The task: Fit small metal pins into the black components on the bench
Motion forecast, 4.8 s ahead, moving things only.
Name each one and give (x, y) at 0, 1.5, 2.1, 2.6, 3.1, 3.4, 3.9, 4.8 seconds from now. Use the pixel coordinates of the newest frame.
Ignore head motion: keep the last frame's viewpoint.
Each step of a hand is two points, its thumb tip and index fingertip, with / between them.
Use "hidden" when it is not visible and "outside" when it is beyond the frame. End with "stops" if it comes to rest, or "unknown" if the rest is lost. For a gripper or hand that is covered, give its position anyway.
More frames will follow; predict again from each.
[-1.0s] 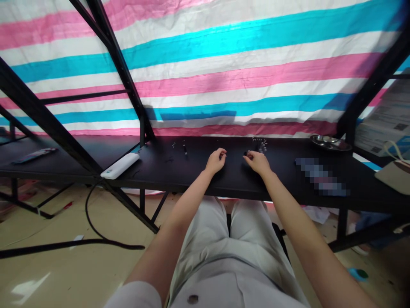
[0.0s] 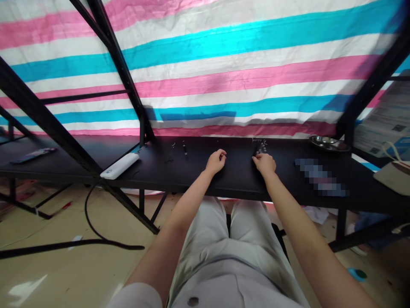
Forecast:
small black tubular component: (185, 150) (185, 150) (187, 150) (189, 150) (216, 152) (229, 152) (223, 150) (222, 152)
left hand: (223, 157)/(226, 155) (206, 152)/(194, 141) (196, 149)/(180, 145) (189, 147)/(191, 147) (222, 149)/(225, 155) (234, 149)/(238, 153) (229, 149)/(228, 152) (227, 151)/(225, 153)
right hand: (253, 158)/(255, 159) (260, 152)/(272, 154) (263, 149)/(270, 153) (264, 148)/(269, 153) (236, 163)/(237, 158) (237, 161)/(235, 159) (237, 154)/(235, 155) (237, 158)/(237, 158)

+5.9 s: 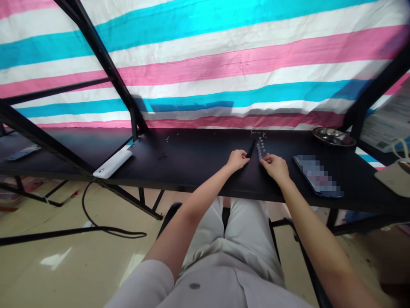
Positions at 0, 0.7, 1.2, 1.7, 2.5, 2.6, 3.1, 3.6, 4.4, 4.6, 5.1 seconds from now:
small black tubular component: (247, 156) hidden hidden (243, 156) (203, 155) (204, 156) (206, 155) (212, 157) (218, 154) (218, 154) (184, 147)
small metal pin: (262, 158) (261, 161) (261, 160) (261, 160) (220, 153) (220, 153) (220, 153) (221, 154) hidden hidden hidden
left hand: (249, 160)/(248, 158) (252, 162)/(246, 156) (250, 159)/(253, 151) (242, 155)/(243, 154) (208, 154)/(207, 152) (209, 154)/(208, 152) (208, 153)/(208, 152) (214, 158)/(213, 155) (222, 151)/(219, 148) (220, 154)/(219, 153) (187, 148)/(185, 148)
right hand: (261, 160)/(263, 162) (259, 162)/(264, 162) (259, 161)/(263, 162) (260, 162)/(261, 164) (227, 156)/(226, 156) (227, 156)/(226, 155) (227, 157)/(226, 156) (225, 156)/(224, 156) (221, 156)/(221, 155) stops

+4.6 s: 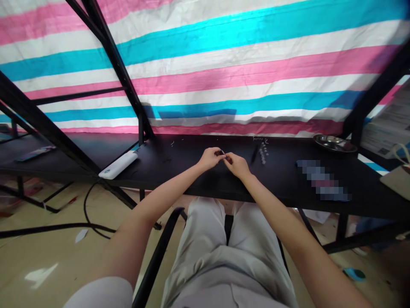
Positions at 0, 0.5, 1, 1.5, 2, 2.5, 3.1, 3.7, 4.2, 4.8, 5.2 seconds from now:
small black tubular component: (224, 155) (190, 149) (194, 149) stops
small black tubular component: hidden hidden hidden hidden (254, 154) (254, 154) (242, 157) (222, 157) stops
small metal pin: hidden hidden hidden hidden hidden hidden hidden (264, 160) (262, 158) (232, 149) (229, 156)
left hand: (225, 156)/(224, 155) (192, 151)/(190, 151) (198, 152)/(195, 153) (201, 151)/(193, 142) (235, 160)/(242, 147) (252, 161)/(257, 150) (241, 159)/(241, 157) (220, 156)/(220, 156) stops
right hand: (225, 160)/(224, 158) (225, 160)/(223, 157) (226, 160)/(223, 158) (231, 155)/(230, 154) (281, 149)/(277, 144) (278, 154)/(274, 149) (261, 159)/(268, 159) (261, 161)/(265, 162) (258, 159)/(260, 163) (232, 151)/(231, 154) (232, 157)/(230, 155)

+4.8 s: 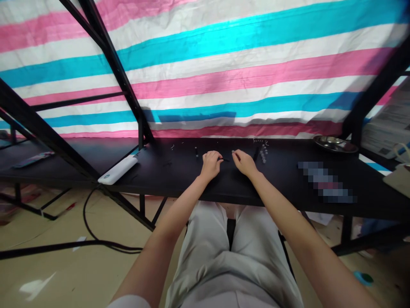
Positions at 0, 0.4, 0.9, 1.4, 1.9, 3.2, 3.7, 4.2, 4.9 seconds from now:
small metal pin: (233, 152) (231, 159) (231, 159) (231, 159) (231, 159) (230, 160) (230, 159) hidden hidden
right hand: (234, 154)/(233, 156) (233, 160)/(232, 158) (233, 161)/(231, 158) (233, 160)/(231, 158) (233, 161)/(230, 159) (231, 163)/(229, 161) stops

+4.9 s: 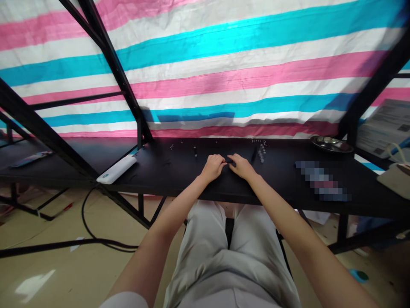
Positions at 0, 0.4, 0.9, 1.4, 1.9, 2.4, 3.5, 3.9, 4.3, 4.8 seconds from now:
small black tubular component: (227, 160) (227, 160) (227, 160) (227, 160) (227, 161) (226, 160) (201, 152) stops
left hand: (226, 163)/(224, 164) (226, 163)/(225, 165) (226, 163)/(225, 165) (226, 164)/(226, 164) (226, 163)/(226, 162) (225, 161)/(225, 161) (199, 151)/(202, 152) (200, 152)/(202, 153) (199, 153)/(202, 154) (213, 157)/(216, 154)

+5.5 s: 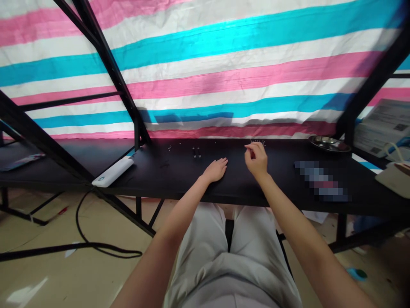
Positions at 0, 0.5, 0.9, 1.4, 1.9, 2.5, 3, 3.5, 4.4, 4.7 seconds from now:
small black tubular component: hidden (252, 157) (252, 157) (252, 157) (252, 157) (253, 156) (238, 157) (216, 157) (222, 155) (222, 155)
small metal pin: hidden hidden hidden (262, 160) (262, 160) (261, 159) (259, 159) (231, 150) (229, 156) (230, 158)
right hand: (249, 150)/(244, 147) (272, 157)/(273, 152) (265, 163)/(266, 159) (262, 164)/(263, 160) (259, 161)/(262, 161) (260, 161)/(262, 161) (257, 162)/(257, 163) (233, 156)/(232, 156) (233, 161)/(233, 162) (232, 162)/(232, 163)

